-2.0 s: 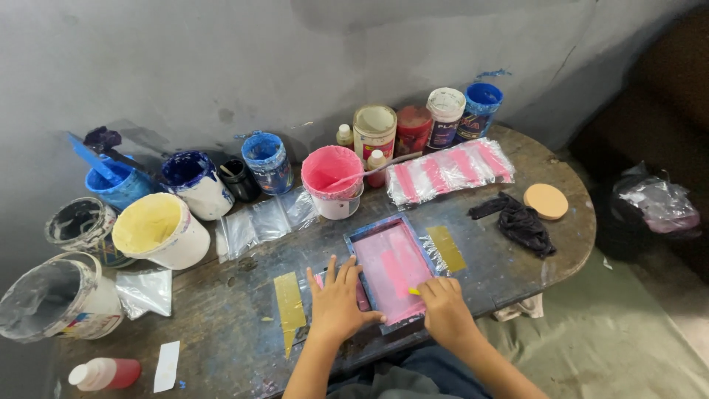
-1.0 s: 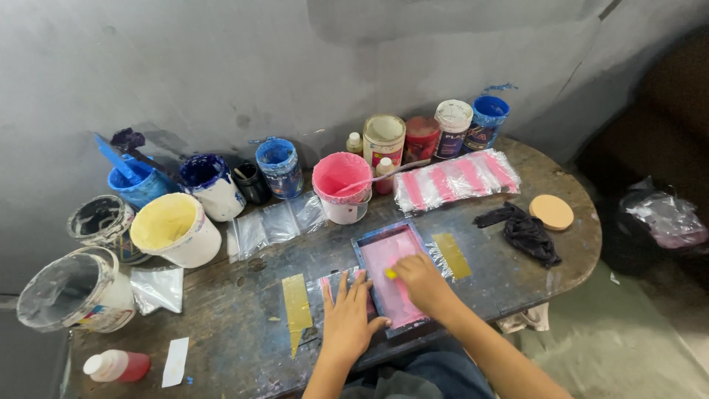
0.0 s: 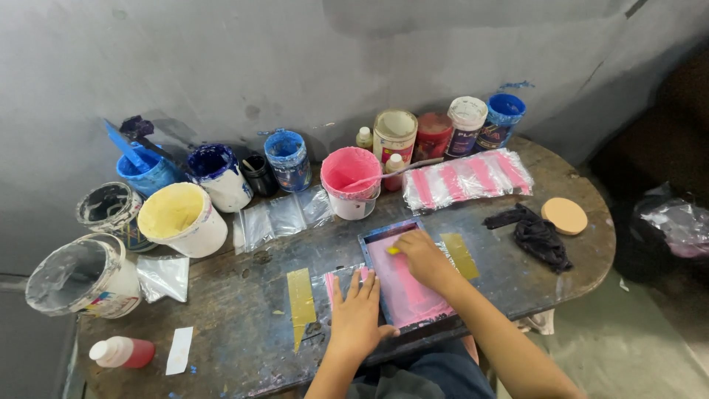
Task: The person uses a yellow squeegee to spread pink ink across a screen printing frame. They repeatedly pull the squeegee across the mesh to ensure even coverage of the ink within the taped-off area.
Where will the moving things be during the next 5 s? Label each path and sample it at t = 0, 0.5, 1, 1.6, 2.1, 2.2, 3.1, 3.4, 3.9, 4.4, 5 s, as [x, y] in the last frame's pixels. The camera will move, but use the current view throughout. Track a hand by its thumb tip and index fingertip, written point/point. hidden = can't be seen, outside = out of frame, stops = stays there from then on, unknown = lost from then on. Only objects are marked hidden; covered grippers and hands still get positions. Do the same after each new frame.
small yellow squeegee: [395, 250] [414, 301] [406, 245] [428, 285] [394, 259] [401, 276] [402, 247] [424, 301] [397, 247] [415, 306] [377, 244]
right hand: [406, 253]/[391, 250] [432, 306]/[414, 304] [407, 244]/[407, 246] [441, 284]/[426, 288] [406, 262]/[394, 256] [409, 279]/[402, 276] [410, 249]/[399, 244] [442, 310]/[425, 304] [405, 251]/[389, 253] [419, 309]/[416, 311] [392, 249]/[376, 240]

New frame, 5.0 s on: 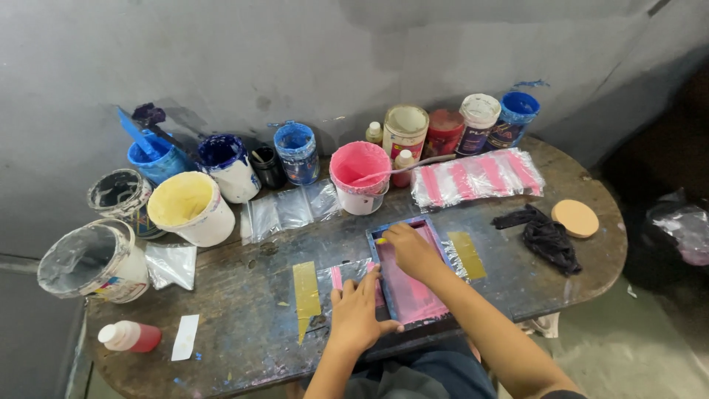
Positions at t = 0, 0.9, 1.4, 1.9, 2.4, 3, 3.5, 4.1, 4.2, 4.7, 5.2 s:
small yellow squeegee: [383, 241] [400, 239] [421, 300] [419, 241] [431, 284] [408, 243] [423, 295] [415, 232] [418, 238] [439, 296] [410, 266]
right hand: [399, 246]/[383, 237] [410, 243]/[399, 235] [439, 304]/[419, 297] [427, 242]/[418, 239] [441, 284]/[430, 283] [414, 246]/[401, 250] [436, 297]/[424, 295] [417, 232]/[415, 230] [424, 238]/[420, 239] [452, 305]/[440, 298] [417, 270]/[399, 268]

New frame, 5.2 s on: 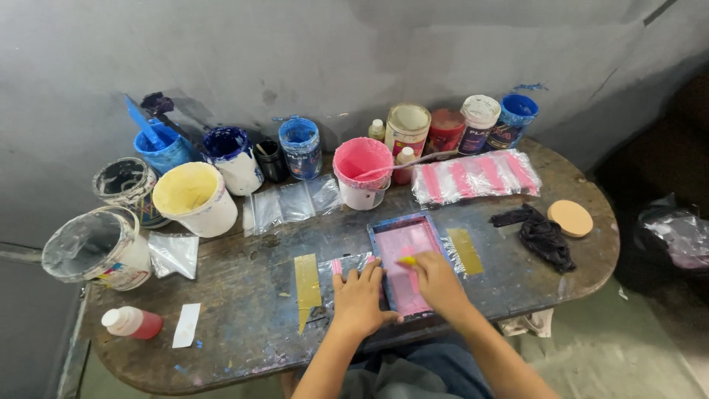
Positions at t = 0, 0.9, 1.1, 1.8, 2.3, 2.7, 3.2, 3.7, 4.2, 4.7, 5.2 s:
small yellow squeegee: [409, 260] [415, 254] [399, 226] [419, 288] [389, 243] [414, 309] [400, 226] [422, 298] [416, 229] [429, 269] [419, 289]
right hand: [416, 264]/[399, 262] [425, 258]/[415, 252] [414, 230]/[399, 226] [434, 290]/[418, 296] [401, 250]/[388, 246] [433, 310]/[414, 308] [413, 231]/[400, 226] [433, 299]/[421, 298] [420, 233]/[414, 228] [436, 269]/[428, 268] [424, 295]/[414, 294]

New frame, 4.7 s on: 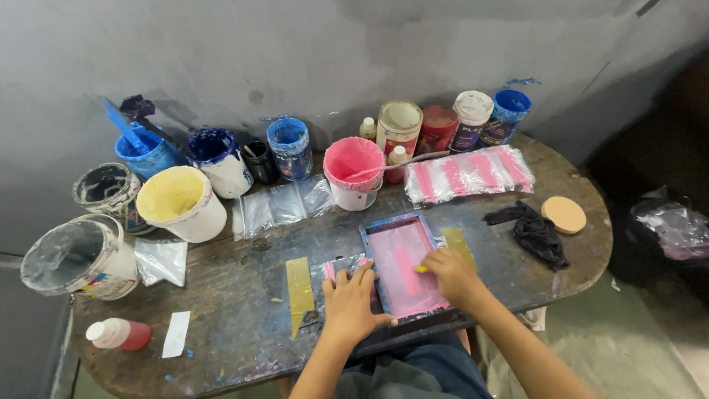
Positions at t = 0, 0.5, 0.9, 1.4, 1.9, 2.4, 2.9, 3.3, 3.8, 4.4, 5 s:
small yellow squeegee: [423, 269] [413, 291] [399, 243] [416, 305] [393, 234] [414, 310] [396, 226] [420, 292] [413, 234] [426, 276] [408, 288]
right hand: [429, 269]/[421, 269] [418, 296]/[408, 296] [409, 244]/[397, 239] [425, 304]/[415, 306] [409, 242]/[391, 233] [430, 308]/[410, 310] [407, 230]/[395, 228] [437, 295]/[421, 293] [419, 236]/[409, 234] [435, 278]/[426, 280] [412, 293]/[399, 290]

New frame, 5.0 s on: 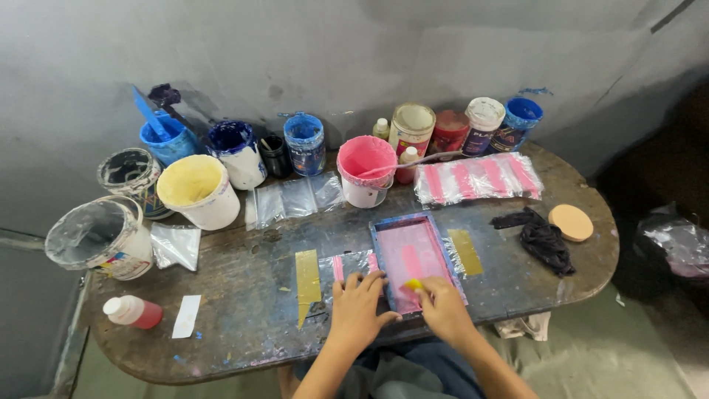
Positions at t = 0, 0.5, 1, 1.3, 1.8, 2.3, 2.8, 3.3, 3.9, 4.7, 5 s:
small yellow squeegee: [414, 285] [400, 239] [418, 307] [409, 244] [404, 274] [400, 252] [392, 230] [387, 253] [407, 277] [418, 303] [420, 248]
left hand: [399, 316]/[383, 281] [403, 321]/[391, 300] [403, 320]/[391, 300] [404, 321]/[391, 301] [404, 320]/[389, 296] [403, 323]/[390, 303] [403, 323]/[390, 304] [404, 322]/[389, 303] [405, 323]/[389, 304] [409, 320]/[390, 305] [411, 322]/[389, 311]
right hand: [418, 290]/[404, 286] [413, 243]/[398, 236] [434, 308]/[418, 302] [420, 246]/[408, 243] [417, 280]/[404, 274] [407, 255]/[398, 252] [407, 236]/[393, 228] [408, 259]/[389, 252] [415, 280]/[411, 285] [433, 304]/[418, 300] [426, 256]/[418, 252]

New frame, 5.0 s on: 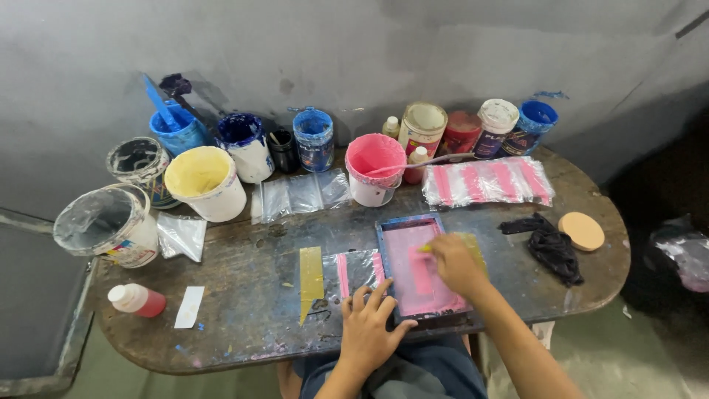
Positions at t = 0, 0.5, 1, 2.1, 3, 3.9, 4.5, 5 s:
small yellow squeegee: [427, 248] [423, 259] [436, 269] [438, 258] [438, 280] [413, 260] [429, 252] [424, 259]
left hand: [415, 323]/[393, 311] [416, 322]/[392, 308] [414, 323]/[392, 310] [415, 322]/[391, 311] [417, 319]/[391, 308] [417, 321]/[391, 290] [417, 322]/[394, 293] [416, 321]/[393, 300]
right hand: [433, 256]/[424, 252] [434, 265]/[425, 261] [438, 275]/[437, 275] [448, 262]/[428, 260] [441, 285]/[436, 284] [425, 265]/[411, 255] [434, 258]/[428, 254] [430, 264]/[423, 261]

